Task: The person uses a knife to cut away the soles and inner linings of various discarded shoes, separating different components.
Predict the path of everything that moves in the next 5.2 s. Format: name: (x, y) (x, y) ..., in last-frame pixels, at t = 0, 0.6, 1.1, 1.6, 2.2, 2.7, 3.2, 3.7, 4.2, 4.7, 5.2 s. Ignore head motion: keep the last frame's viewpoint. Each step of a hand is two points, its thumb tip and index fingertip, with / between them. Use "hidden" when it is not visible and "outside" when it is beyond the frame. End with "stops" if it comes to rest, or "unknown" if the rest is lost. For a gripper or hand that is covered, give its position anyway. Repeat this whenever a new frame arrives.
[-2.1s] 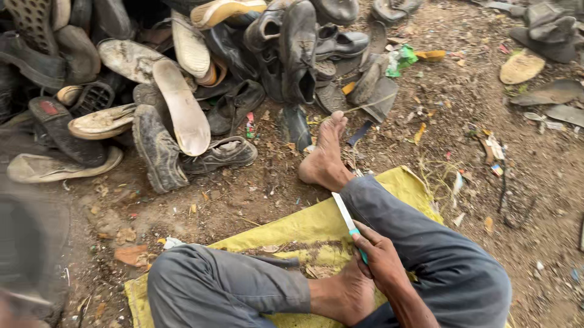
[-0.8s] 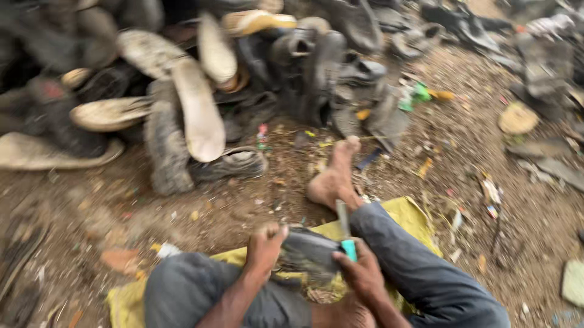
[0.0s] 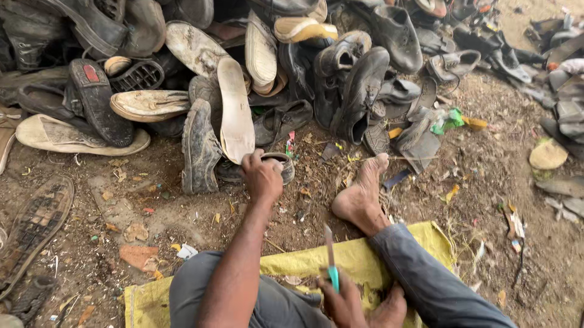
knife with teal handle: (331, 262) (353, 204) (433, 248) (362, 249) (334, 254) (300, 224) (304, 223) (302, 226) (298, 230) (299, 237) (311, 280)
dusty grey lace-up shoe: (251, 169) (255, 172) (259, 183) (280, 186) (296, 203) (299, 204) (299, 208) (300, 203) (303, 207) (306, 206) (311, 216)
crumpled clear plastic wad: hidden (325, 210) (536, 241) stops
left hand: (275, 170)/(275, 175) (328, 207)/(325, 206) (302, 193)/(289, 207) (277, 214)/(274, 216) (284, 218)/(282, 225) (286, 218)/(286, 225) (285, 216)/(290, 224) (293, 220)/(292, 225) (295, 223)/(293, 223) (297, 221)/(294, 222) (302, 224)/(301, 221)
right hand: (331, 250)/(335, 246) (346, 221)/(353, 217) (409, 264)/(409, 254) (362, 262)/(355, 273) (339, 270)/(341, 257) (311, 239)/(312, 237) (313, 236)/(314, 235) (314, 247)/(313, 240) (304, 245)/(304, 239) (298, 250)/(297, 243) (307, 287)/(302, 286)

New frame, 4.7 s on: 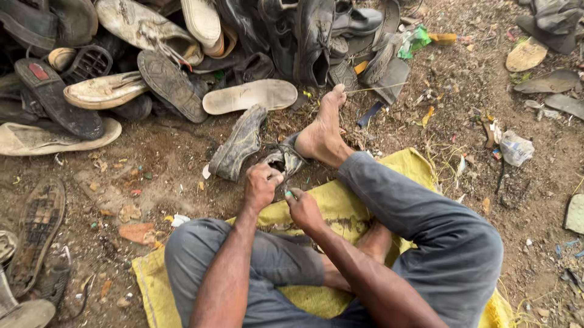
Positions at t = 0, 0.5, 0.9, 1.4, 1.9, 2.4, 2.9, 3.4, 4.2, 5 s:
knife with teal handle: (287, 192) (304, 228) (279, 208) (283, 217) (326, 221) (332, 199) (328, 201) (311, 197) (325, 191) (305, 206)
dusty grey lace-up shoe: (285, 160) (290, 168) (293, 163) (297, 170) (306, 170) (296, 156) (297, 157) (293, 155) (298, 169) (294, 168)
left hand: (281, 177)/(279, 178) (285, 178)/(284, 176) (286, 180)/(287, 180) (285, 173)/(286, 176) (288, 194)/(287, 197) (322, 192)/(319, 188) (319, 190)/(320, 186) (318, 177)/(319, 175) (311, 175)/(310, 177) (313, 179)/(308, 181)
right hand: (288, 204)/(287, 198) (300, 234)/(297, 235) (275, 210)/(277, 216) (281, 225)/(280, 228) (326, 229)/(321, 227) (332, 206)/(330, 208) (328, 207)/(327, 211) (309, 203)/(305, 204) (323, 193)/(323, 196) (303, 211)/(303, 216)

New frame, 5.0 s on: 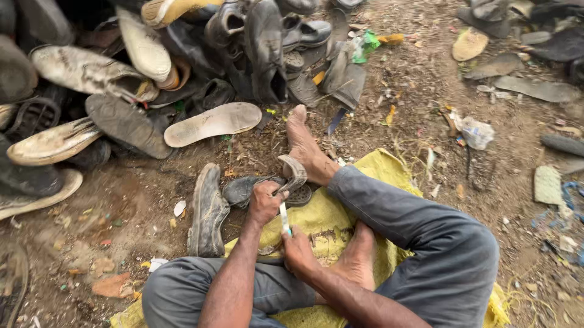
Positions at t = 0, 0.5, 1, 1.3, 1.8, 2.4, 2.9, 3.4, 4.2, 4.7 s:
knife with teal handle: (285, 221) (286, 239) (229, 209) (242, 226) (268, 239) (328, 235) (305, 230) (223, 195) (315, 227) (286, 203)
dusty grey lace-up shoe: (260, 191) (247, 202) (247, 202) (247, 202) (247, 202) (244, 195) (270, 184) (262, 185) (271, 195) (270, 193)
dusty grey lace-up shoe: (207, 211) (207, 211) (202, 211) (200, 212) (191, 210) (192, 207) (192, 207) (184, 205) (191, 204) (191, 204)
left hand: (287, 194)/(282, 197) (247, 190)/(254, 187) (217, 213)/(214, 198) (212, 213)/(214, 200) (194, 201)/(196, 189) (268, 201)/(267, 199) (268, 182)/(262, 176) (215, 220)/(211, 191) (293, 193)/(282, 187) (280, 189)/(276, 188)
right hand: (283, 228)/(284, 232) (290, 253)/(289, 242) (239, 226)/(242, 222) (250, 236)/(254, 238) (272, 243)/(275, 243) (332, 249)/(331, 238) (312, 239)/(309, 232) (229, 206)/(229, 199) (321, 236)/(318, 223) (288, 205)/(286, 195)

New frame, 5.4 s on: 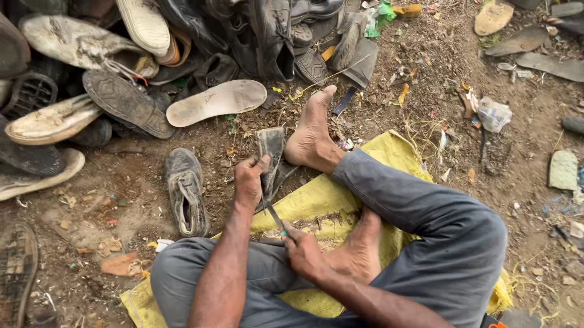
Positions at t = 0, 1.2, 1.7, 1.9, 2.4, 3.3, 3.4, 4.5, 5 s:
knife with teal handle: (278, 223) (297, 238) (307, 233) (300, 180) (293, 176) (281, 225) (298, 234) (312, 181) (304, 190)
dusty grey lace-up shoe: (270, 169) (275, 178) (264, 176) (264, 183) (266, 176) (178, 191) (71, 253) hidden hidden
dusty grey lace-up shoe: (186, 193) (186, 193) (186, 193) (186, 193) (186, 193) (186, 193) (186, 193) (186, 193) (174, 198)
dark shoe sole: hidden hidden hidden hidden hidden (283, 183) (283, 183) (191, 217) hidden
left hand: (268, 160)/(269, 170) (281, 168)/(267, 163) (254, 167)/(253, 166) (252, 166)/(240, 167) (270, 172)/(248, 168) (199, 200)/(174, 198) (91, 242)/(67, 266) (161, 242)/(164, 234) (197, 199)/(190, 205)
right hand: (285, 236)/(282, 221) (299, 247)/(296, 235) (312, 245)/(308, 235) (306, 193)/(299, 178) (299, 190)/(294, 172) (289, 231)/(299, 234) (310, 242)/(305, 234) (314, 195)/(311, 178) (310, 203)/(307, 185)

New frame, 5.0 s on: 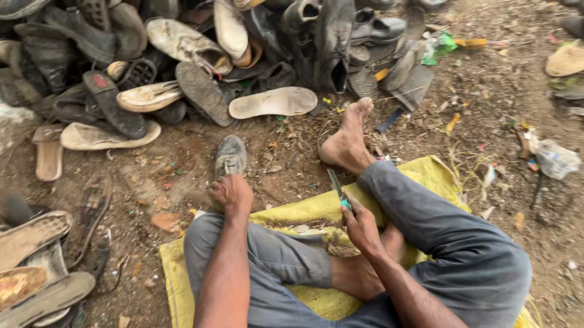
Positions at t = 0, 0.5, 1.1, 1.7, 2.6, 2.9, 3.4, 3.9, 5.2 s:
knife with teal handle: (340, 194) (340, 192) (312, 180) (324, 195) (305, 212) (299, 217) (322, 219) (353, 239) (358, 233)
dusty grey lace-up shoe: (230, 166) (320, 176) (311, 170) (313, 169) (321, 170) (324, 172) (335, 184) (347, 184) (334, 187)
left hand: (245, 181)/(237, 184) (308, 186)/(306, 191) (303, 181)/(305, 184) (306, 182)/(305, 180) (306, 184)/(305, 179) (304, 175)/(305, 172) (315, 206)/(314, 203) (367, 211)/(363, 210) (345, 210)/(345, 206)
right hand: (343, 208)/(344, 191) (343, 210)/(346, 191) (321, 192)/(319, 182) (332, 217)/(331, 199) (306, 218)/(306, 213) (301, 226)/(302, 218) (323, 228)/(318, 223) (354, 244)/(355, 238) (355, 235)/(354, 233)

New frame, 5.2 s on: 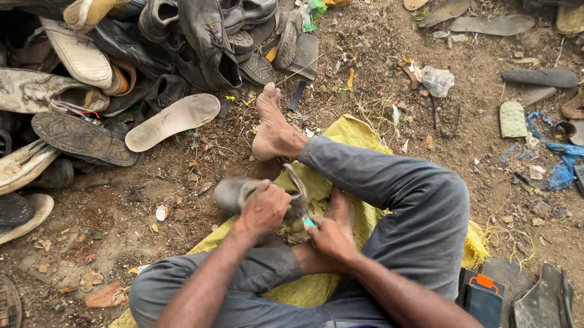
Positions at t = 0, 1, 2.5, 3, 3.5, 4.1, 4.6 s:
knife with teal handle: (307, 220) (272, 208) (273, 231) (267, 258) (271, 195) (255, 212) (250, 232)
dusty grey lace-up shoe: (258, 197) (240, 203) (253, 187) (243, 191) (232, 206) (233, 209) (213, 240)
left hand: (285, 207)/(283, 203) (252, 172)/(243, 175) (258, 178)/(262, 180) (220, 175)/(224, 164) (229, 203)/(207, 203) (233, 214)/(201, 210) (226, 243)/(200, 248)
right hand: (304, 224)/(303, 222) (275, 211)/(276, 210) (273, 240)/(275, 236) (266, 262)/(270, 253) (280, 206)/(278, 200) (268, 224)/(257, 210) (264, 237)/(263, 237)

